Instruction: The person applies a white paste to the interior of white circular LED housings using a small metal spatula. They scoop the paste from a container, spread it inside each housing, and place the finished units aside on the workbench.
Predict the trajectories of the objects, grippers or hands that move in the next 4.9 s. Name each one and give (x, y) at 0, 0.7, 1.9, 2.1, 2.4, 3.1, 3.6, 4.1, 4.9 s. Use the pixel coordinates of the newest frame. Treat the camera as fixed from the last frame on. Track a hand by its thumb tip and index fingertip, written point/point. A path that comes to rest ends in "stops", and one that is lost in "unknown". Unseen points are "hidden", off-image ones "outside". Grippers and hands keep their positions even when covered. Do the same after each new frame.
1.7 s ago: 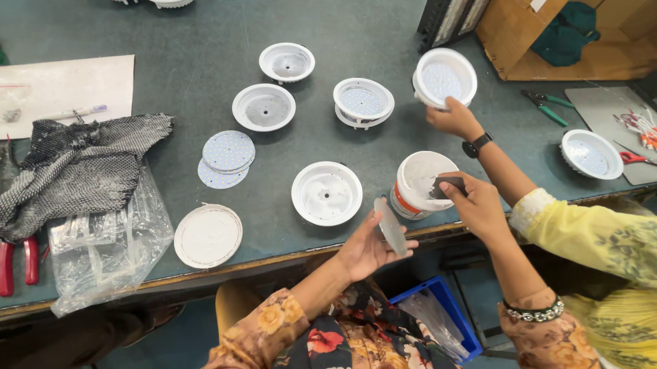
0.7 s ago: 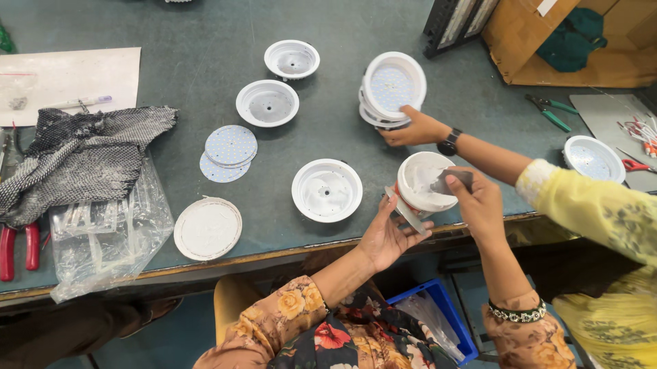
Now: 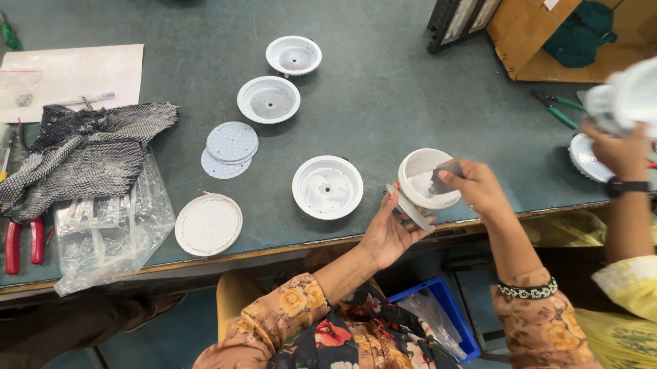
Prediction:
small metal spatula: (443, 178) (442, 171) (438, 197) (398, 213) (385, 219) (397, 221) (382, 224) (380, 217) (388, 200)
round LED board: (410, 208) (409, 217) (381, 213) (377, 209) (370, 210) (359, 207) (359, 211) (359, 213) (370, 227)
left hand: (393, 193)/(401, 179) (388, 199)/(417, 200) (350, 204)/(377, 186) (346, 205)/(369, 179) (347, 214)/(356, 173) (340, 232)/(342, 164) (351, 245)/(342, 168) (346, 245)/(344, 168) (360, 261)/(361, 179)
right hand: (441, 173)/(436, 170) (444, 174)/(441, 167) (441, 201)/(438, 189) (423, 226)/(413, 216) (405, 232)/(400, 222) (421, 232)/(415, 225) (411, 230)/(403, 222) (408, 226)/(400, 220) (406, 205)/(400, 195)

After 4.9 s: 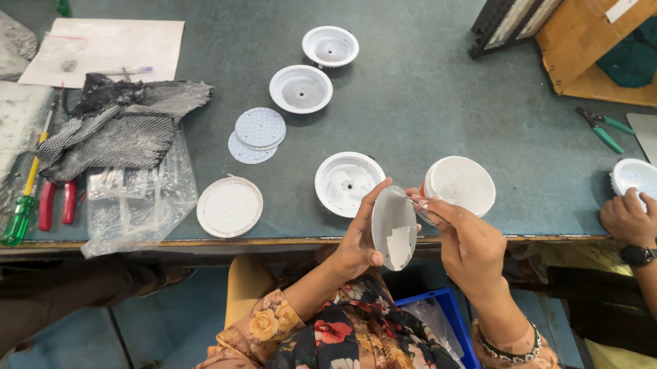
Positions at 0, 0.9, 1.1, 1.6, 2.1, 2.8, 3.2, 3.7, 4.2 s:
small metal spatula: (417, 203) (399, 234) (396, 235) (381, 244) (399, 251) (379, 262) (392, 208) (371, 238) (353, 241)
round LED board: (394, 228) (384, 219) (365, 226) (362, 225) (337, 213) (344, 214) (356, 226) (349, 223) (349, 216)
left hand: (381, 262)/(390, 178) (360, 235)/(382, 176) (329, 196)/(391, 190) (324, 193)/(380, 197) (296, 183)/(354, 176) (314, 195)/(358, 177) (347, 260)/(353, 177) (343, 258)/(346, 176) (342, 247)/(341, 169)
right hand: (436, 210)/(431, 200) (423, 247)/(420, 239) (427, 244)/(420, 243) (402, 260)/(391, 255) (426, 257)/(417, 257) (404, 267)/(399, 266) (400, 213)/(398, 203) (392, 235)/(388, 224) (368, 248)/(361, 236)

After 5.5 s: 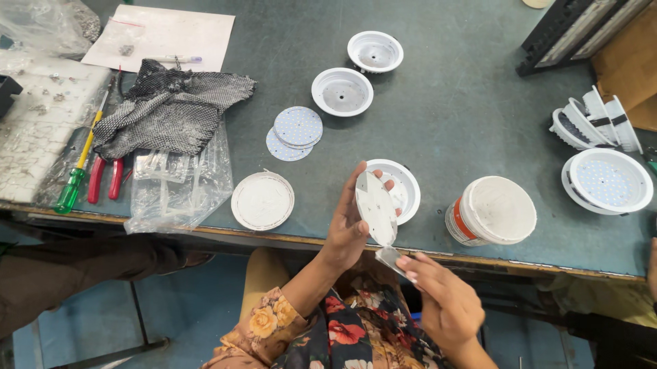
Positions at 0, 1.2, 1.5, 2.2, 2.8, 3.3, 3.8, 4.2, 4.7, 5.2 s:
small metal spatula: (393, 260) (411, 210) (411, 229) (413, 227) (454, 227) (496, 252) (516, 257) (525, 205) (482, 190) (531, 191)
round LED board: (376, 209) (385, 227) (380, 224) (380, 225) (374, 202) (384, 191) (409, 164) (424, 143) stops
white circular LED housing: (387, 191) (387, 191) (387, 191) (387, 191) (387, 191) (387, 191) (411, 162) (424, 141) stops
left hand: (365, 229)/(365, 163) (369, 256)/(386, 181) (367, 252)/(382, 180) (378, 258)/(378, 180) (383, 233)/(365, 164) (384, 188)/(377, 144) (386, 185)/(368, 158) (444, 224)/(441, 149) (478, 240)/(457, 174) (383, 124)/(377, 89)
right hand: (419, 271)/(416, 269) (423, 219)/(423, 210) (427, 234)/(426, 224) (424, 236)/(427, 224) (467, 243)/(477, 231) (500, 255)/(505, 244) (529, 267)/(534, 259) (530, 206)/(529, 197) (484, 187)/(481, 180) (543, 195)/(542, 184)

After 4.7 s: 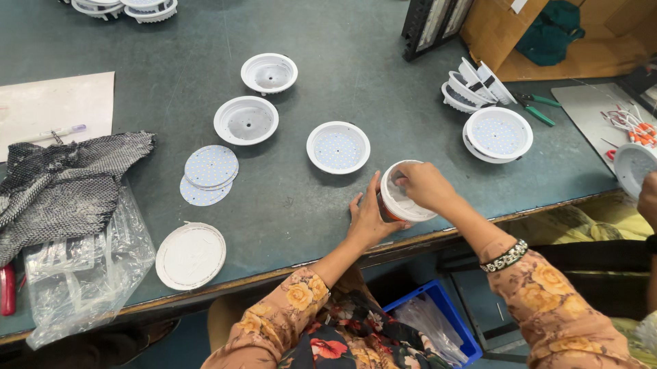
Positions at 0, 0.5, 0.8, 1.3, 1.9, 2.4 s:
small metal spatula: (399, 183) (435, 175) (414, 197) (430, 172) (300, 210) (307, 220)
white circular LED housing: (246, 121) (246, 121) (248, 123) (282, 196) (305, 218) (297, 228)
left hand: (410, 230)/(375, 174) (295, 145)/(278, 113) (260, 151)/(262, 140) (309, 221)/(307, 209) (279, 205)/(277, 200) (274, 217)/(273, 209)
right hand: (400, 181)/(396, 174) (445, 176)/(442, 167) (428, 200)/(422, 191) (439, 172)/(434, 163) (310, 219)/(302, 209) (320, 231)/(308, 220)

